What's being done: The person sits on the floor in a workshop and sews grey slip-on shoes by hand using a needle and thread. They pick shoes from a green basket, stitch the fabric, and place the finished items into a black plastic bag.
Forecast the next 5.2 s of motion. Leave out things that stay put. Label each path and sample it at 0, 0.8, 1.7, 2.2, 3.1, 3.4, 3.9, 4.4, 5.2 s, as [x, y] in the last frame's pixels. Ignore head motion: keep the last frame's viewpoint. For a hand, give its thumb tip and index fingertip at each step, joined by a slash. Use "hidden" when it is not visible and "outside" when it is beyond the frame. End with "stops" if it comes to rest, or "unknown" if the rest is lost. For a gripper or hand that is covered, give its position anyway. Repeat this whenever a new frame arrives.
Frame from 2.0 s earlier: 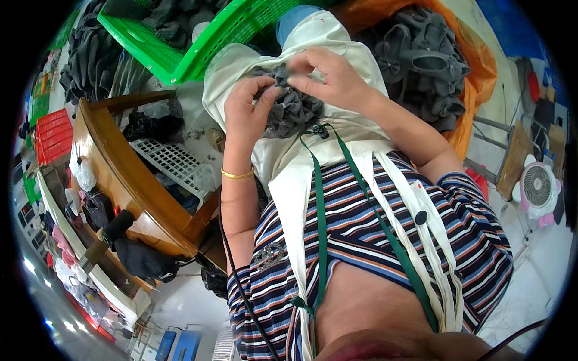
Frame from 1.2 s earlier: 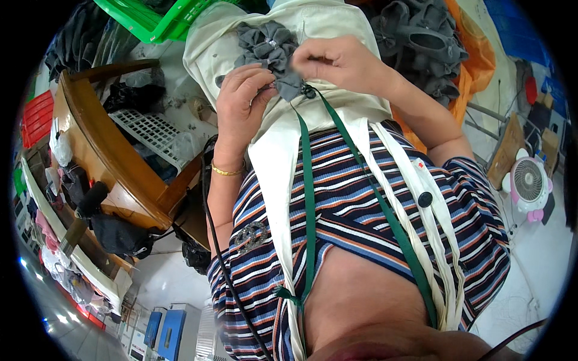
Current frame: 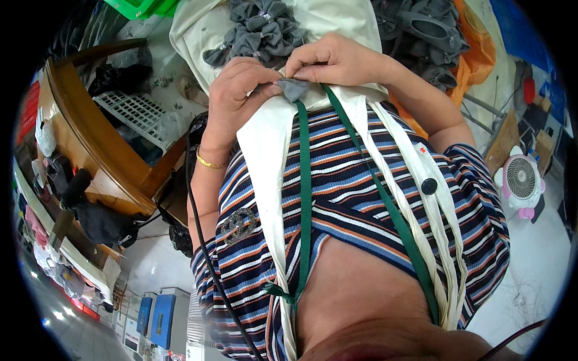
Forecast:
grey fabric bow: [289, 88] [298, 82] [279, 48] [286, 24] outside hidden hidden hidden hidden
left hand: [278, 90]/[276, 77] [290, 89]/[285, 79] [273, 49]/[271, 38] [275, 34]/[273, 32] outside unknown
right hand: [301, 77]/[292, 77] [293, 72]/[288, 69] [293, 43]/[298, 40] outside/[304, 9] outside unknown

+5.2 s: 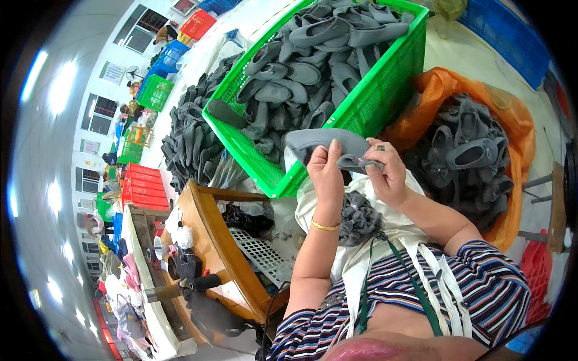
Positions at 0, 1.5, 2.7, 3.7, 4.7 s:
grey slip-on shoe: [331, 147] [320, 225] [344, 213] [338, 217] [333, 235]
left hand: [333, 142]/[335, 158] [327, 216]/[331, 210] [339, 217]/[344, 215] [333, 217]/[337, 213] [343, 216]/[343, 211]
right hand: [365, 164]/[369, 157] [356, 215]/[355, 217] [352, 217]/[353, 216] [338, 210]/[341, 203] [323, 208]/[326, 204]

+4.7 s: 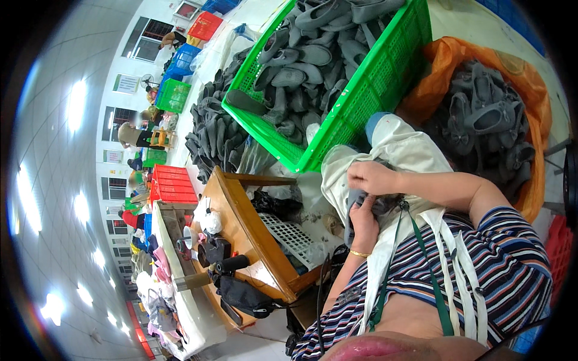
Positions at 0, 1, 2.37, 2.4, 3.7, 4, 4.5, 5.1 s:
grey slip-on shoe: [356, 206] [361, 195] [372, 172] stops
left hand: [370, 192]/[370, 187] [375, 188]/[377, 186] [379, 191]/[378, 186] [378, 190]/[377, 186] [372, 189]/[378, 188] [372, 189]/[378, 189] [381, 191]/[382, 189] [384, 189]/[384, 188]
right hand: [349, 185]/[353, 180] [363, 146]/[369, 149] [383, 177]/[389, 178] [383, 177]/[389, 178] [391, 190]/[387, 186] [391, 189]/[387, 186] [389, 189]/[389, 191] [388, 186]/[391, 185]

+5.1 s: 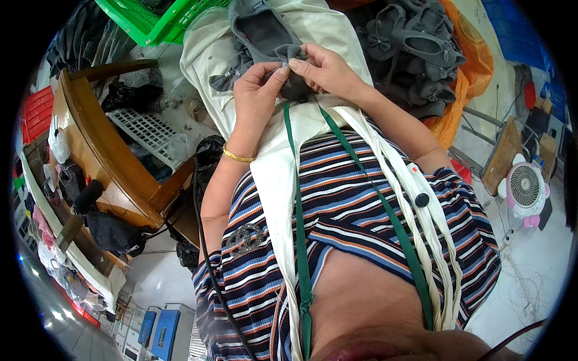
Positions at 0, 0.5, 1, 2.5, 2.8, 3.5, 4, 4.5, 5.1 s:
grey slip-on shoe: [269, 43] [270, 44] [268, 43] [262, 51] [263, 60] [262, 61] stops
grey fabric bow: [286, 61] [288, 61] [284, 64] hidden [290, 98] [281, 99] stops
sewing needle with thread: hidden hidden hidden hidden [314, 58] [279, 85] [274, 90] stops
left hand: [285, 69]/[284, 67] [290, 74]/[292, 71] [283, 71]/[284, 67] [279, 93]/[277, 85] [279, 106]/[280, 96] [265, 108]/[271, 98] [265, 106]/[269, 96] [267, 104]/[269, 95] [270, 103]/[270, 96]
right hand: [292, 65]/[294, 66] [289, 63]/[289, 54] [298, 59]/[295, 52] [285, 55]/[292, 49] [315, 42]/[309, 58] [289, 86]/[284, 81] [290, 91]/[283, 86] [289, 89]/[282, 84] [283, 88]/[280, 82]

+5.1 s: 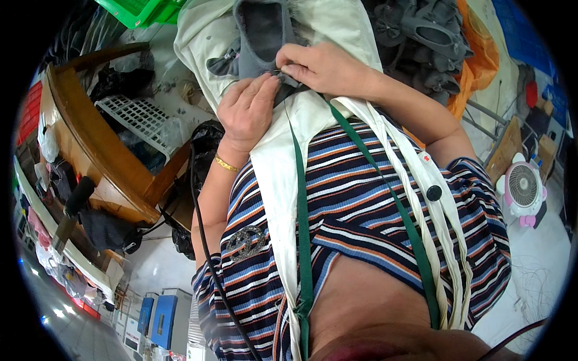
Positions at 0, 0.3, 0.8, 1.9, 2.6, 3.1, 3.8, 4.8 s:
grey slip-on shoe: [266, 45] [265, 39] [266, 29] [268, 45] [267, 44] [266, 45] [267, 41] [274, 25]
left hand: [274, 87]/[275, 79] [273, 87]/[278, 77] [269, 89]/[275, 79] [270, 84]/[265, 76] [267, 84]/[264, 76] [264, 84]/[264, 78] [267, 84]/[265, 75] [271, 87]/[273, 77]
right hand: [288, 70]/[286, 63] [273, 64]/[274, 56] [269, 71]/[271, 64] [295, 73]/[287, 67] [296, 78]/[289, 72] [296, 79]/[291, 76] [281, 74]/[284, 72] [280, 65]/[288, 62]

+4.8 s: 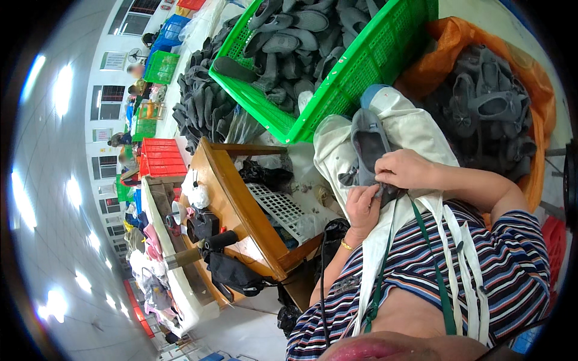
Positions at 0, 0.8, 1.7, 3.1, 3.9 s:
grey slip-on shoe: [372, 150] [371, 152] [374, 152] [383, 196] [336, 154]
grey fabric bow: [383, 188] hidden [381, 187] hidden [332, 169]
left hand: [377, 194]/[377, 187] [377, 197]/[375, 195] [376, 194]/[375, 187] [379, 195]/[376, 191] [309, 183]/[304, 177]
right hand: [380, 179]/[385, 176] [366, 193]/[369, 188] [352, 162]/[359, 170] [337, 167]/[335, 170] [350, 127]/[349, 134]

